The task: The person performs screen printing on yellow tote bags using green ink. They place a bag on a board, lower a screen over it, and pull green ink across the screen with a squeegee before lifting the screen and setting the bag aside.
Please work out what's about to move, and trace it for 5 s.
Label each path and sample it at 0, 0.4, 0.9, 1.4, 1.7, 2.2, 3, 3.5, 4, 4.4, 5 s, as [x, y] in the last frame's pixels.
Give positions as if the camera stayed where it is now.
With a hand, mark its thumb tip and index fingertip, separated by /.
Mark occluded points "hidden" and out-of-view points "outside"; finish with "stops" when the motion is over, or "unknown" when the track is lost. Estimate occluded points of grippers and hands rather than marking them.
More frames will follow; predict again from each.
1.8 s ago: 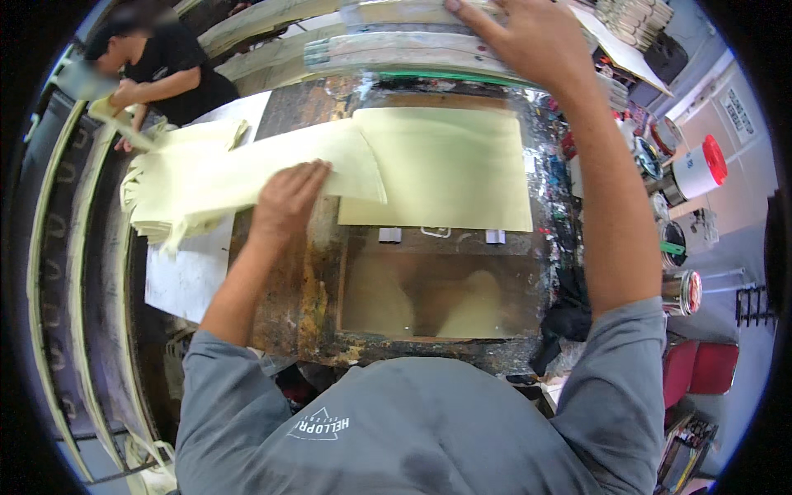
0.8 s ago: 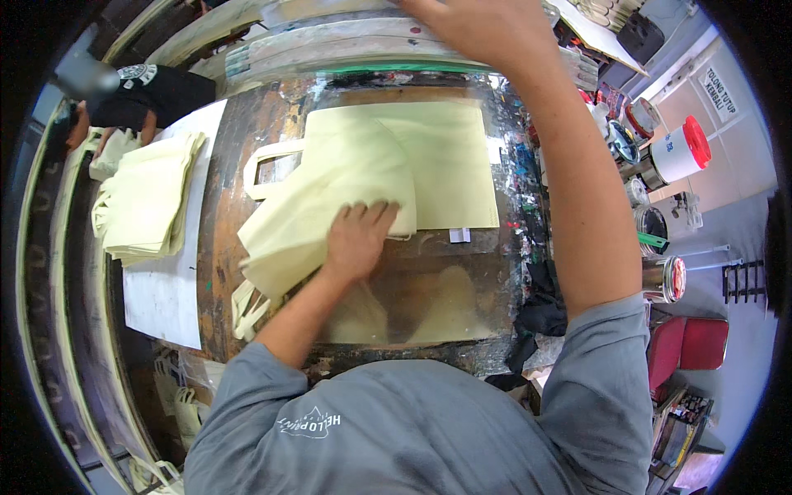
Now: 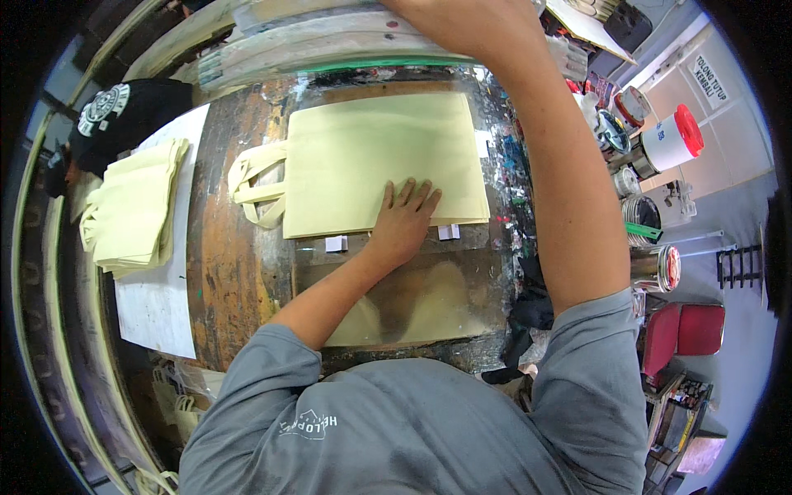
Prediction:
screen printing frame with green ink: [384, 49] [378, 58] [363, 67] [348, 67] [339, 61] [379, 52] [386, 147] [392, 160] [380, 155] stops
wooden-handled squeegee: [346, 7] [345, 8] [343, 9] [342, 10] [336, 5] [353, 8] [392, 209] [376, 85] [379, 71] [379, 105] [385, 214]
yellow tote bag: [381, 163] [380, 166] [376, 167] [380, 160] [396, 161] [388, 163] [292, 178] stops
left hand: [425, 214]/[438, 186] [438, 237]/[433, 196] [446, 237]/[435, 191] [326, 154]/[318, 140] [371, 109]/[368, 93] [333, 122]/[306, 97] [349, 265]/[303, 226] [338, 270]/[291, 230] [383, 77]/[349, 66] [382, 113]/[341, 110] [373, 243]/[335, 205]
right hand: outside outside outside [374, 18]/outside outside outside/[442, 17] [421, 221]/[425, 201] [403, 96]/[400, 72] [399, 87]/[400, 62] [401, 121]/[402, 95] [413, 232]/[415, 205]

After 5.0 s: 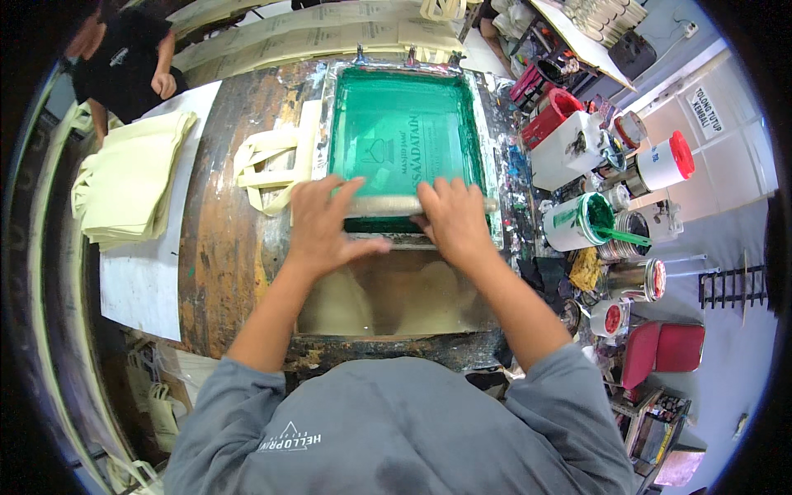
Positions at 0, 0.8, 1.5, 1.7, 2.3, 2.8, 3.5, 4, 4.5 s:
screen printing frame with green ink: [405, 142] [386, 78] [378, 52] [374, 41] [389, 50] [402, 141] [405, 162] stops
wooden-handled squeegee: [396, 205] [394, 24] outside outside outside [397, 194] [394, 78] [406, 64] [403, 91]
yellow tote bag: [297, 161] [406, 154] [207, 130] [175, 145] [173, 141] [173, 141] hidden hidden hidden
left hand: [383, 231]/[349, 190] [324, 199]/[287, 187] [116, 173]/[113, 173] [130, 160]/[106, 169] [390, 186]/[341, 132] [355, 252]/[308, 203] [344, 252]/[291, 199] [393, 68]/[361, 55] [391, 98]/[353, 90]
right hand: [419, 226]/[425, 200] [424, 12]/[487, 43] [432, 1]/[472, 8] outside [419, 1]/[468, 12] [434, 218]/[442, 185] [421, 92]/[417, 66] [430, 75]/[439, 51] [432, 111]/[446, 84]

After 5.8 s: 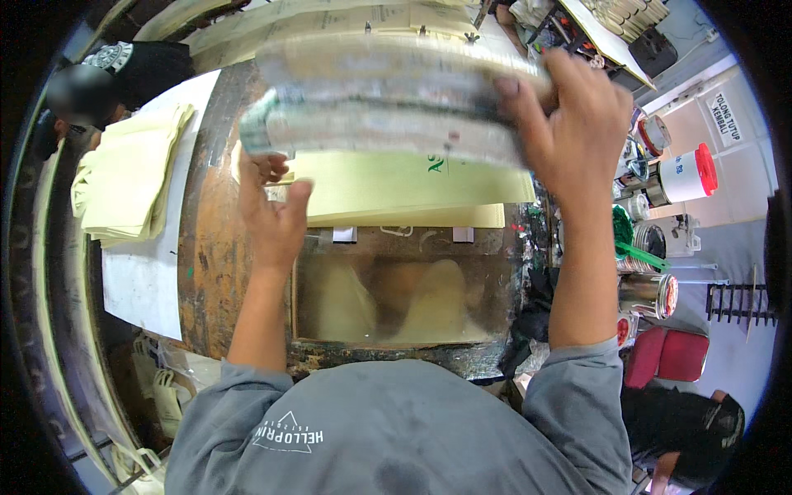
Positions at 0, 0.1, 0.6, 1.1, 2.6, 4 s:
screen printing frame with green ink: [396, 124] [398, 99] [417, 39] [413, 31] [412, 148] [412, 147]
wooden-handled squeegee: [402, 64] [409, 31] outside outside [411, 131] [412, 201]
yellow tote bag: [408, 177] [408, 177] [377, 140] [199, 149] hidden hidden
left hand: [315, 180]/[265, 150] [318, 190]/[277, 177] [241, 135]/[236, 135] [342, 219]/[318, 162] [354, 266]/[306, 212] [388, 241]/[355, 181]
right hand: [489, 91]/[538, 75] [498, 38]/[549, 54] outside/[551, 26] outside/[538, 4] [456, 149]/[469, 126] [454, 222]/[469, 198]

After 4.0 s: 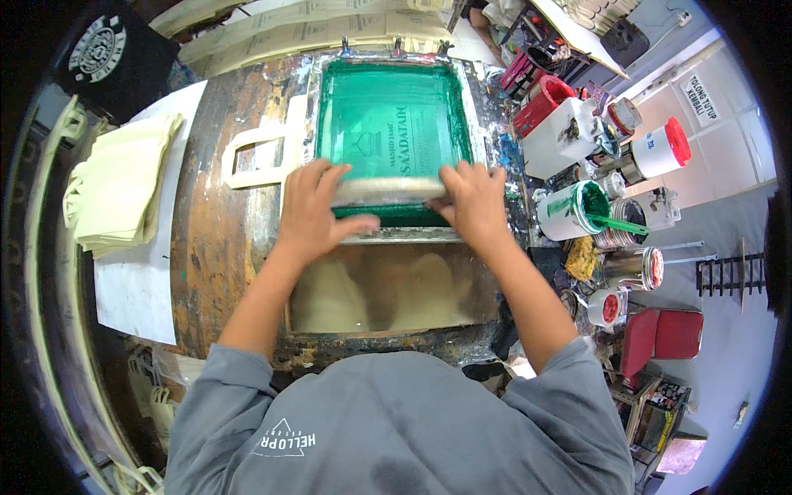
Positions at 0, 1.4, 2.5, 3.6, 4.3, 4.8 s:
screen printing frame with green ink: [391, 139] [382, 59] [381, 44] [391, 147] stops
wooden-handled squeegee: [394, 191] [392, 10] [393, 14] [387, 129] [392, 71] [394, 139]
yellow tote bag: [291, 139] [369, 136] [101, 94] hidden hidden hidden
left hand: [374, 229]/[339, 173] [276, 155]/[262, 154] [432, 252]/[419, 203] [340, 257]/[292, 210] [378, 79]/[348, 63] [380, 148]/[339, 136]
right hand: [435, 210]/[447, 185] [459, 10]/[504, 29] outside/[510, 32] [433, 144]/[443, 124] [423, 89]/[426, 61] [435, 156]/[441, 130]

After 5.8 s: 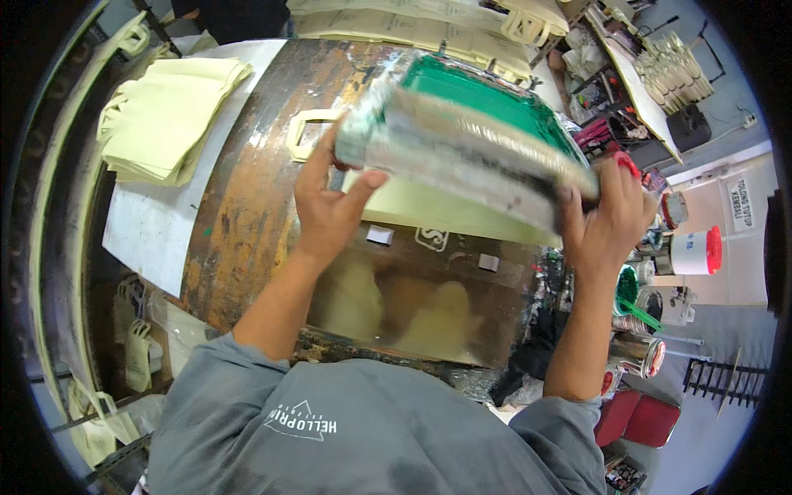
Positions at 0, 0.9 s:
screen printing frame with green ink: [464, 136] [502, 96]
wooden-handled squeegee: [489, 142] [533, 55]
yellow tote bag: [445, 210] [335, 105]
left hand: [384, 188]/[341, 132] [235, 64]/[230, 54]
right hand: [545, 183]/[592, 174] [615, 94]/[634, 114]

